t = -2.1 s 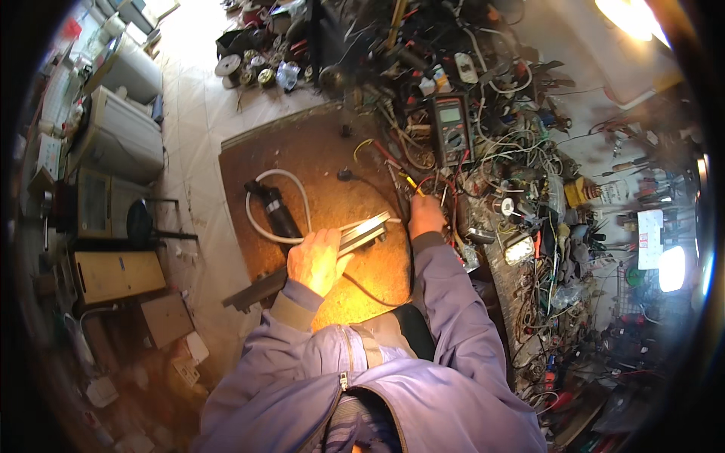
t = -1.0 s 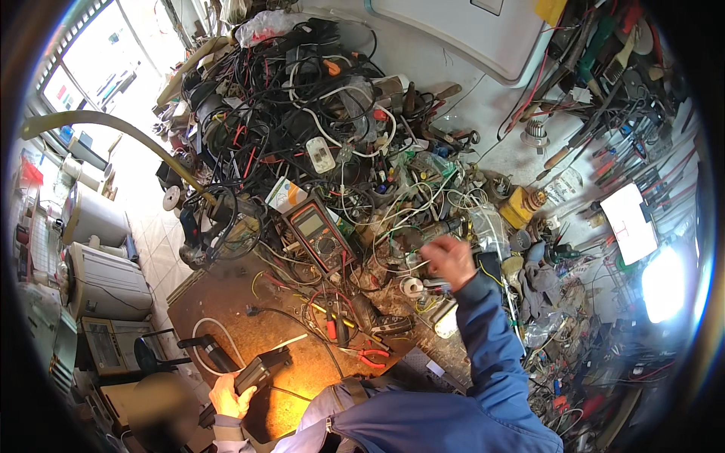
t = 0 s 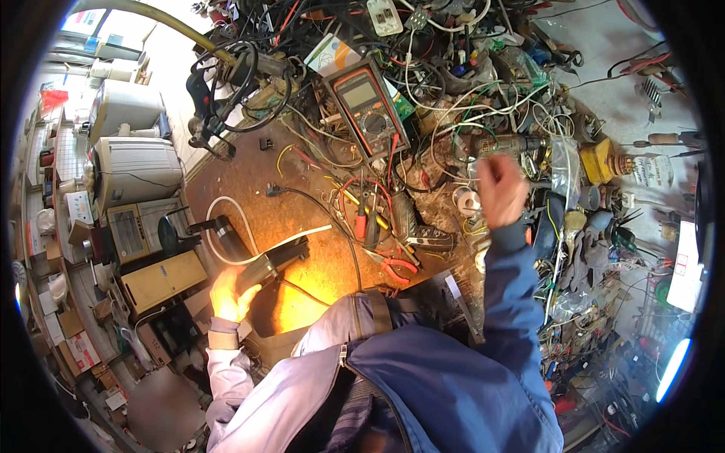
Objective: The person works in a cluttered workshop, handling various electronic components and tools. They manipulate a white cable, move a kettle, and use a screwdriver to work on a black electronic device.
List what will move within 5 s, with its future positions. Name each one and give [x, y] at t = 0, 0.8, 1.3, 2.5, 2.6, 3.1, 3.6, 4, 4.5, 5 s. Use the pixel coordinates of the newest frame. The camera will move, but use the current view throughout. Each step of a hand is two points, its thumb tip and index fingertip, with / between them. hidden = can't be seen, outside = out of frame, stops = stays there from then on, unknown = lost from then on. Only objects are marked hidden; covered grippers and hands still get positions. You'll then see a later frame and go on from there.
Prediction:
black electric kettle base with spout and power cord: [252, 275] [261, 266] [261, 267] [279, 251] [283, 248] [261, 266] [264, 265] [259, 267] [279, 252] hidden
dark cordless drill: [417, 231] [421, 237] [525, 166] [521, 182] stops
right hand: [479, 162]/[487, 157] [434, 244]/[427, 221] [525, 193]/[539, 171] [681, 159]/[686, 159] [687, 160]/[692, 160] unknown

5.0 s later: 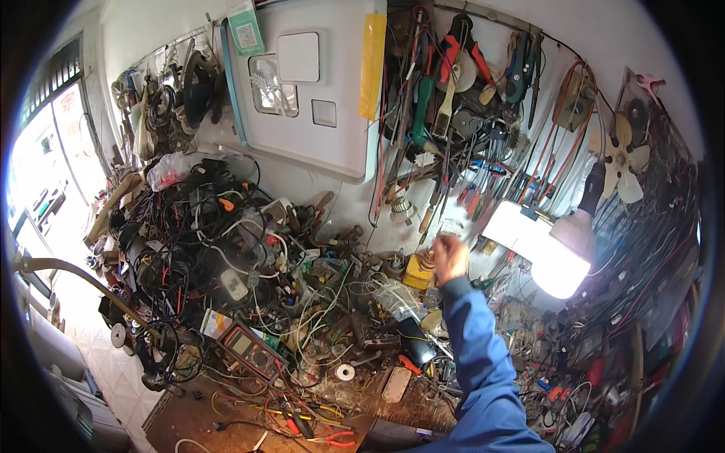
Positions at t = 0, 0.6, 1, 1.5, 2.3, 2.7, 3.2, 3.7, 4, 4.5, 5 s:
right hand: [431, 242]/[432, 242] [437, 186]/[447, 186] [434, 217]/[439, 216] [446, 211]/[451, 211] [356, 424]/[357, 422] [350, 398]/[350, 387] [450, 228]/[451, 227] [447, 220]/[445, 219] [421, 270]/[417, 276] [340, 450]/[337, 444] [336, 442]/[341, 433]

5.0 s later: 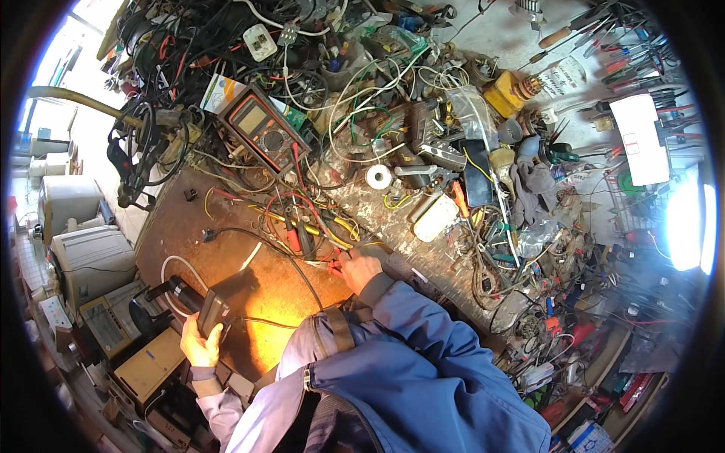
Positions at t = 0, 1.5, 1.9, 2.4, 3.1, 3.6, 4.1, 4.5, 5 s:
black electric kettle base with spout and power cord: [215, 309] [211, 320] [213, 313] [216, 315] [218, 317] [209, 331] stops
red-handled needle-nose pliers: [335, 267] hidden [319, 272] stops
left hand: [219, 326]/[198, 314] [218, 323]/[198, 312] [220, 324]/[195, 313] [203, 317]/[178, 308] [208, 316]/[182, 308] [211, 311]/[188, 303] stops
right hand: [337, 270]/[346, 259] [314, 252]/[325, 245] [317, 253]/[328, 249] [325, 247]/[329, 239] [328, 238]/[329, 236] [332, 239]/[330, 235] [234, 282]/[230, 277] [209, 280]/[206, 276] [209, 288]/[203, 271]

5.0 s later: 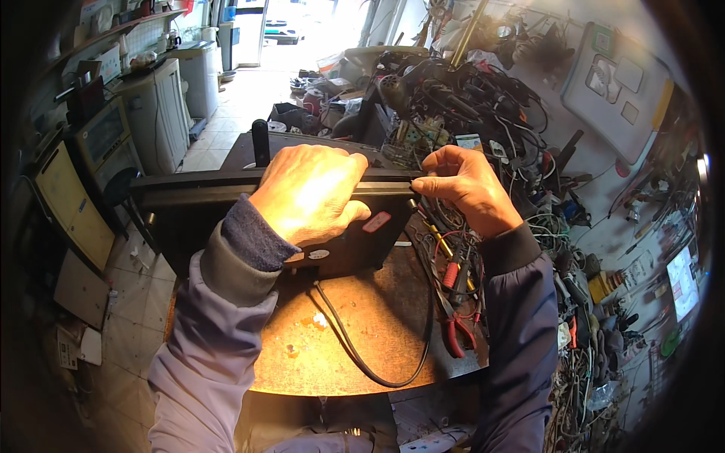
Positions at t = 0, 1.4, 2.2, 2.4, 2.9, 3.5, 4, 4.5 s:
left hand: [356, 210]/[348, 172] [362, 206]/[346, 171] [399, 177]/[387, 165] stops
right hand: [418, 184]/[423, 174] [413, 178]/[417, 167] [412, 178]/[411, 168] [449, 186]/[443, 174] [465, 278]/[470, 276] [471, 279]/[480, 272] [474, 288]/[485, 288] [462, 288]/[475, 289]

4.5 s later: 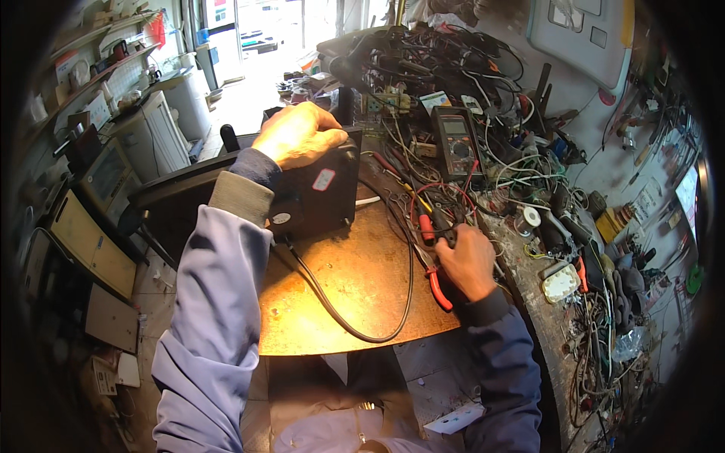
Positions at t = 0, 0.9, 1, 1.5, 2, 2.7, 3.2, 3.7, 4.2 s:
black electric kettle base with spout and power cord: [252, 202] [256, 203] [253, 204] [267, 203] [256, 200] stops
black-handled screwdriver: [441, 223] [451, 209] [420, 193] [422, 166] [409, 149] [403, 152] [395, 161] [381, 165] [353, 168]
right hand: [444, 239]/[459, 238] [490, 249]/[504, 228] [469, 221]/[492, 206] [469, 179]/[493, 168] [414, 218]/[447, 205] [402, 209]/[426, 193] [396, 215]/[411, 196] [369, 211]/[401, 186] [369, 211]/[403, 209]

